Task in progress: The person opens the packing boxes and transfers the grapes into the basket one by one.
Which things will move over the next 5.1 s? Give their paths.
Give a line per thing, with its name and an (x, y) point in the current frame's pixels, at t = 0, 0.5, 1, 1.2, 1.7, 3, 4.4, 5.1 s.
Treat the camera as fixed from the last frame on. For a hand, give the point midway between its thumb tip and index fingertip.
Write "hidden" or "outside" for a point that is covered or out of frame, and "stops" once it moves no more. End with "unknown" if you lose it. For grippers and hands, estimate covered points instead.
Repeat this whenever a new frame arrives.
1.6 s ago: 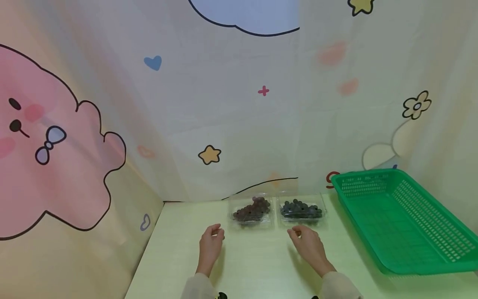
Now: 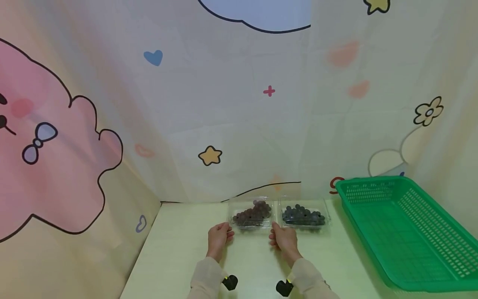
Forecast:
clear plastic clamshell box of red grapes: (252, 214) (252, 215) (251, 217) (251, 218) (253, 221) (252, 232) (255, 249) (258, 258)
left hand: (232, 218) (234, 219) (234, 224) (234, 226) (235, 227) (234, 240) (235, 258) (235, 270)
right hand: (272, 222) (271, 221) (271, 223) (271, 225) (272, 227) (274, 239) (279, 258) (283, 268)

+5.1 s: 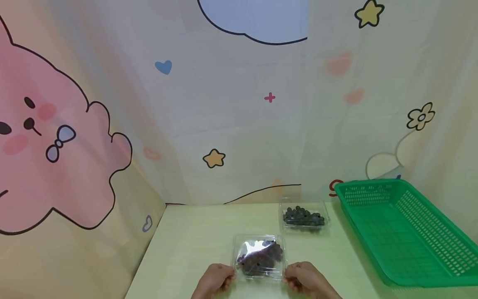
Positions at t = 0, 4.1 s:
clear plastic clamshell box of red grapes: (259, 257) (267, 275)
left hand: (238, 268) (241, 284)
right hand: (284, 267) (299, 279)

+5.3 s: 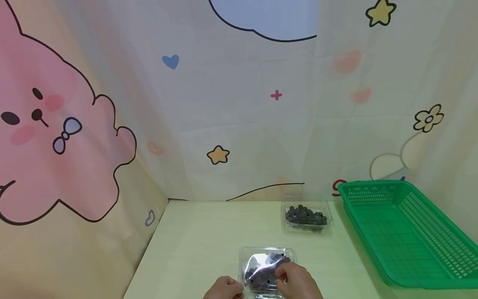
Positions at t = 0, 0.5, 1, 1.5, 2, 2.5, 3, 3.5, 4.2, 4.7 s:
right hand: (277, 271) (264, 270) (255, 268) (249, 272) (244, 276) (242, 279) (242, 280) (242, 278) (239, 279) (243, 279)

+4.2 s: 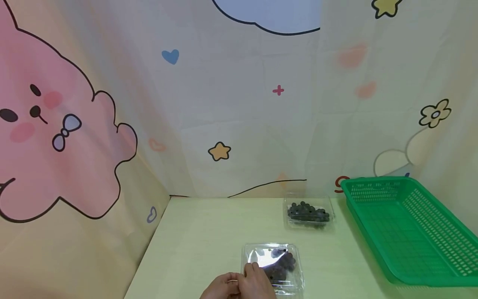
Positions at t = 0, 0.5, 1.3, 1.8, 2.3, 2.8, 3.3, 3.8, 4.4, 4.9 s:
right hand: (240, 276) (245, 275) (246, 276) (244, 277) (246, 275) (246, 273) (244, 272) (246, 271) (258, 265) (266, 266)

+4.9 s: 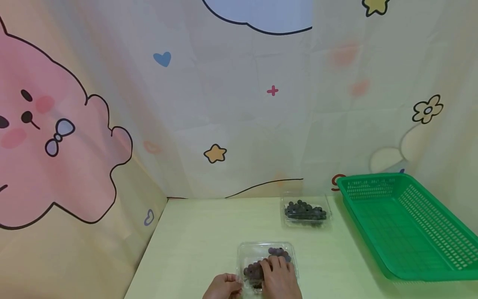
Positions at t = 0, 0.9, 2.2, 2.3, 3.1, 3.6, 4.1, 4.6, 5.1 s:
right hand: (264, 265) (278, 267) (285, 268) (285, 268) (286, 253) (286, 241) (282, 234) (281, 231) (279, 228)

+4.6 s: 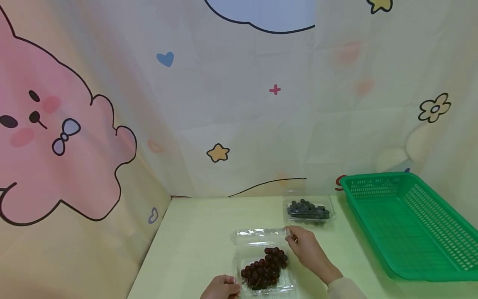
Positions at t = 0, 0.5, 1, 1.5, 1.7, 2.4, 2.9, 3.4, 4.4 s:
left hand: (242, 276) (242, 277) (242, 277) (241, 277) (241, 276) (241, 276) (236, 263) (237, 248) unknown

